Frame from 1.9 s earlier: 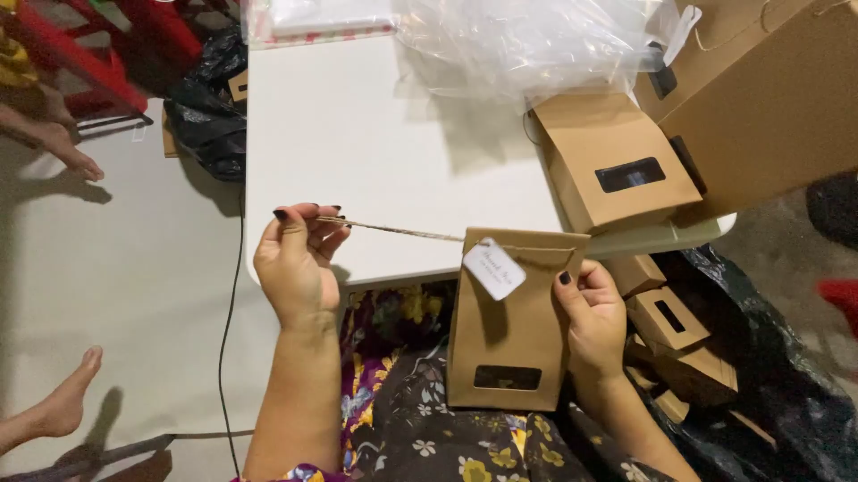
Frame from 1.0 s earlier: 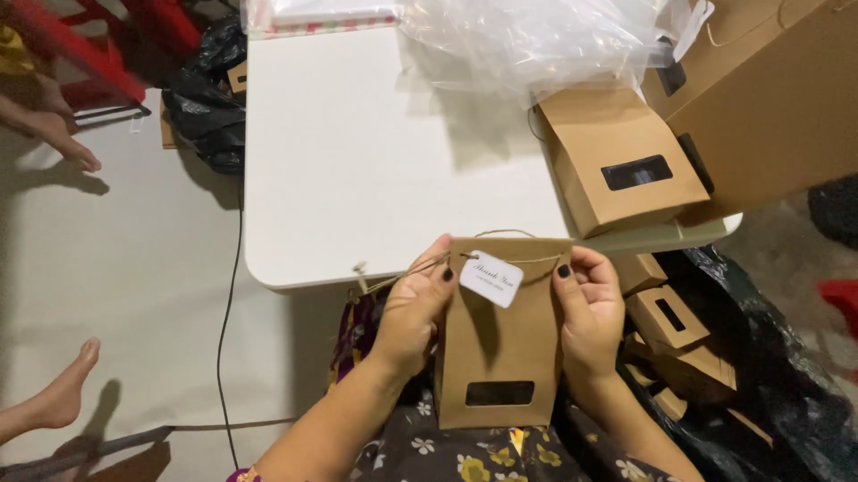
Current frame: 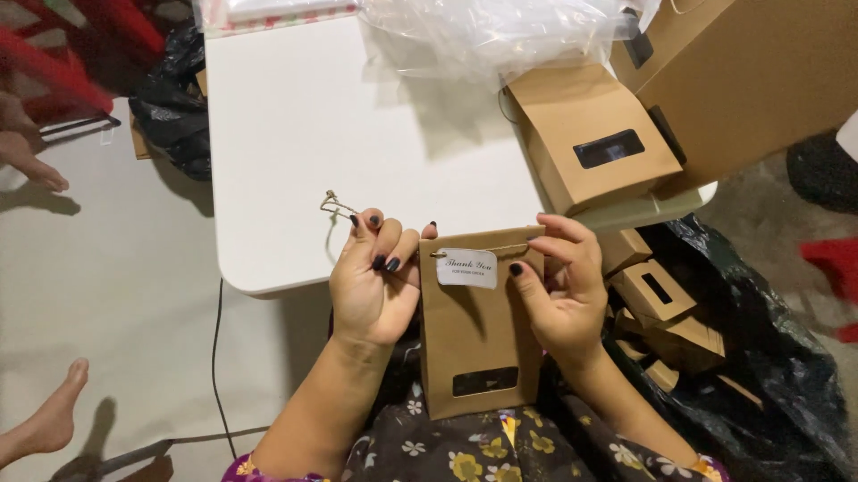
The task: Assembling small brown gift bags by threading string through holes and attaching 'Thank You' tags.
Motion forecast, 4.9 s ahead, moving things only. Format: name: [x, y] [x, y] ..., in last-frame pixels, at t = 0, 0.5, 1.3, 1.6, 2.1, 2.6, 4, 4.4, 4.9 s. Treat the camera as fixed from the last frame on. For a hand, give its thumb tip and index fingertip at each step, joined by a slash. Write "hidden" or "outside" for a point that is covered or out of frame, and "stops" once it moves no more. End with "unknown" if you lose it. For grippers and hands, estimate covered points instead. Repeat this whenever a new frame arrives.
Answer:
brown gift bag with window, twine and tag: [481, 321] [478, 322] [476, 343] [465, 351] [471, 336] [468, 334] [481, 323] [484, 322] [485, 316]
left hand: [356, 215]/[374, 223] [355, 217]/[374, 223] [397, 213]/[415, 234] [474, 262]/[485, 267] [416, 238]/[457, 238] [421, 240]/[458, 233] [457, 264]/[473, 251] [447, 244]/[458, 241] [458, 241]/[468, 240]
right hand: [518, 266]/[534, 246] [496, 272]/[502, 279] [534, 265]/[515, 264] [538, 262]/[511, 263] [526, 253]/[510, 245] [524, 251]/[527, 234] [548, 254]/[558, 250] [543, 256]/[556, 247] [539, 242]/[539, 235]

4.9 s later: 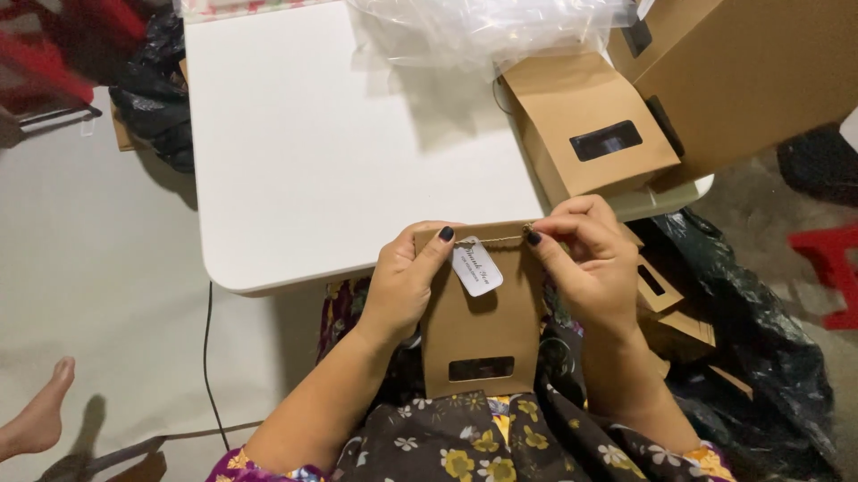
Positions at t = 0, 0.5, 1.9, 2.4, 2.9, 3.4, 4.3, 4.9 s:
brown gift bag with window, twine and tag: [480, 309] [479, 318] [481, 324] [510, 281] [556, 264] [545, 318] [492, 324] [495, 324]
clear plastic bag: hidden hidden hidden [509, 0] [444, 54] [381, 197] [319, 182] [324, 182]
left hand: [452, 233]/[462, 231] [479, 243]/[476, 227] [485, 254]/[486, 254] [444, 10]/outside [310, 81]/[308, 78] [225, 159]/[224, 161] [181, 152]/[92, 114] [270, 57]/[226, 43]
right hand: [535, 234]/[535, 226] [510, 235]/[510, 231] [523, 262]/[514, 255] [598, 234]/[602, 225] [662, 198]/[667, 193] [587, 216]/[590, 191] [476, 218]/[466, 173] [470, 223]/[465, 186]

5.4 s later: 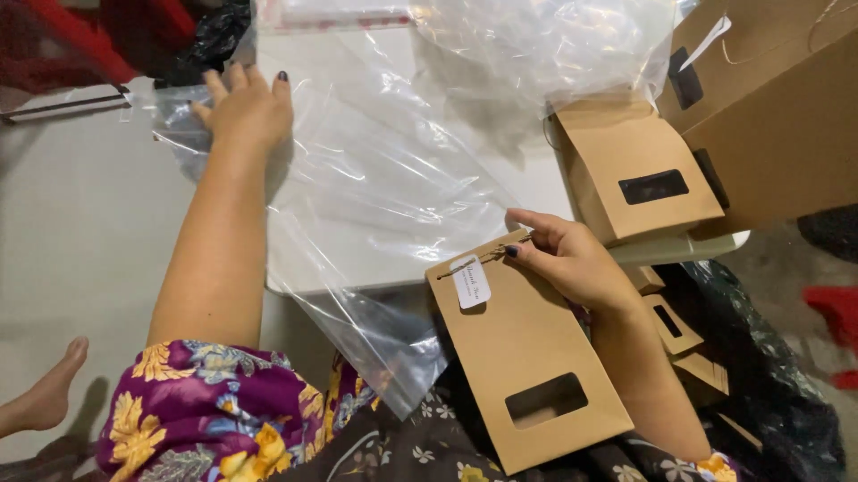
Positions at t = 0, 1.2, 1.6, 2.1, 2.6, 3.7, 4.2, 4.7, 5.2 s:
brown gift bag with window, twine and tag: [527, 348] [575, 308] [567, 319] [489, 276] [455, 272] [446, 259] [478, 212] [440, 172] [412, 150]
clear plastic bag: [355, 208] [352, 179] [351, 190] [342, 227] [383, 253] [399, 278] [440, 280] [432, 265] [425, 256]
left hand: [276, 74]/[249, 68] [416, 268]/[424, 244] [390, 257]/[407, 228] [431, 293]/[457, 271] [480, 342]/[498, 323] [456, 375]/[456, 368] [450, 447]/[467, 422] [375, 337]/[380, 329] [218, 248]/[207, 253]
right hand: [514, 249]/[503, 217] [646, 360]/[632, 302] [638, 368]/[624, 305] [560, 317]/[551, 293] [530, 290]/[517, 267] [515, 300]/[508, 284] [517, 277]/[520, 281] [483, 250]/[484, 226] [479, 242]/[486, 197]

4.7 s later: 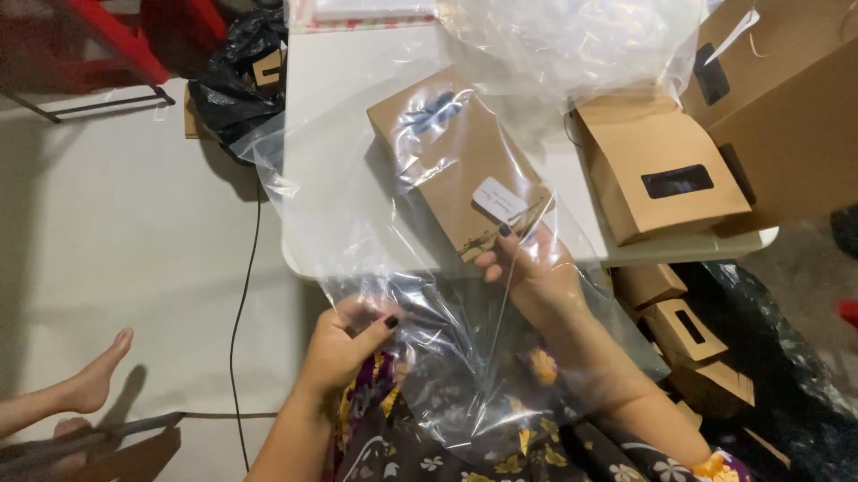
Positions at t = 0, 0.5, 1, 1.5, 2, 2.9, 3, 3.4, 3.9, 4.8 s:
brown gift bag with window, twine and tag: [459, 161] [432, 139] [430, 103] stops
brown gift bag with window, twine and tag: [658, 166] [658, 166] [658, 166] [658, 166] [658, 166] [641, 168] [642, 180] [638, 249] [552, 287] [541, 325]
clear plastic bag: [449, 248] [443, 236] [453, 219] [446, 205] [449, 200] [408, 181] stops
left hand: [392, 321]/[396, 314] [249, 224]/[239, 229] [415, 207]/[374, 160] [427, 193]/[384, 149] [412, 199]/[364, 119] [522, 302]/[540, 220] [523, 305]/[539, 224] [535, 298]/[545, 207] [518, 248]/[525, 221] [486, 256]/[481, 227]
right hand: [499, 238]/[501, 216] [496, 230]/[504, 187] [479, 226]/[472, 200] [472, 227]/[476, 190] [579, 351]/[562, 321] [627, 274]/[646, 211] [630, 273]/[650, 219] [651, 360]/[666, 339] [630, 250]/[637, 208] [582, 241]/[580, 211]

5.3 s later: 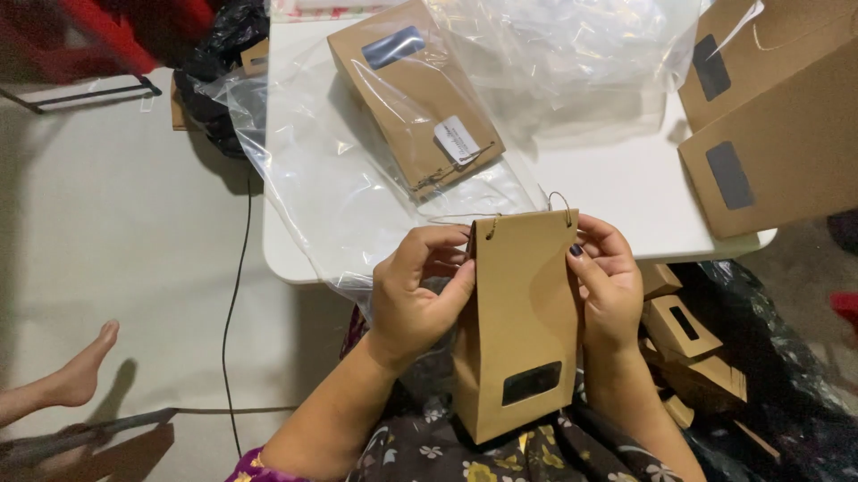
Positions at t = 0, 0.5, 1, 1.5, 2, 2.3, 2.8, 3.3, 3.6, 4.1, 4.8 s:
brown gift bag with window, twine and tag: [520, 324] [513, 332] [551, 356] [516, 324] [517, 332] [520, 341] [542, 340] [537, 350] [539, 349] [539, 350] [536, 355]
left hand: [473, 261]/[464, 237] [463, 245]/[463, 235] [531, 257]/[527, 237] [471, 231]/[474, 221] [462, 239]/[460, 230] [471, 250]/[467, 244] [378, 250]/[386, 246] [299, 233]/[305, 234] [295, 241]/[285, 218] [479, 288]/[490, 281] [457, 259]/[464, 268]
right hand: [574, 249]/[577, 219] [572, 260]/[578, 230] [563, 255]/[553, 227] [579, 259]/[583, 229] [581, 264]/[585, 235] [589, 268]/[586, 243] [609, 266]/[610, 237] [614, 269]/[596, 261] [609, 267]/[598, 266] [607, 267]/[592, 266] [604, 280]/[609, 239]

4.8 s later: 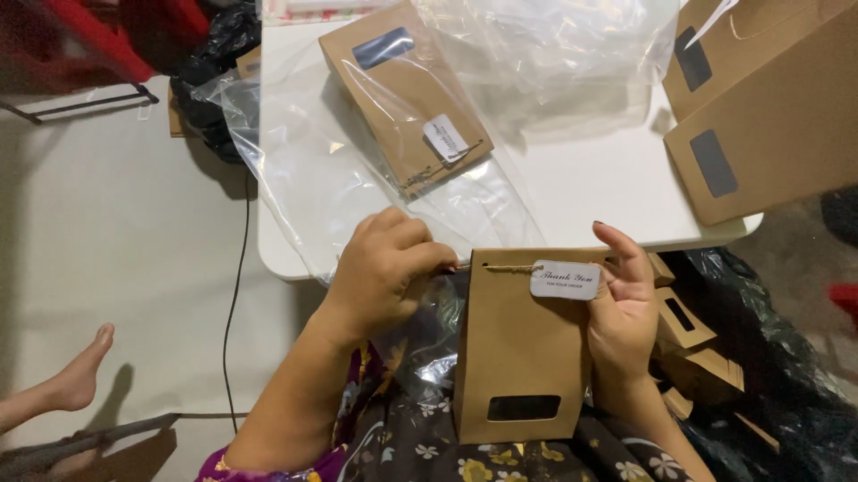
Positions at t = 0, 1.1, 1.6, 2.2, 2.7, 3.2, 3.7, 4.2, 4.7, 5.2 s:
left hand: [445, 252]/[453, 261] [472, 259]/[497, 250] [476, 257]/[515, 250] [477, 258]/[517, 255] [471, 250]/[505, 249] [474, 249]/[508, 250] [465, 253]/[494, 260] [459, 245]/[487, 245] [536, 239]/[527, 261] [539, 242]/[514, 265]
right hand: [590, 270]/[595, 230] [571, 295]/[556, 293] [614, 270]/[592, 266] [573, 233]/[525, 217] [626, 253]/[586, 211] [653, 259]/[613, 234] [633, 261]/[612, 255] [568, 275]/[578, 260] [577, 267]/[584, 253] [600, 274]/[599, 266]

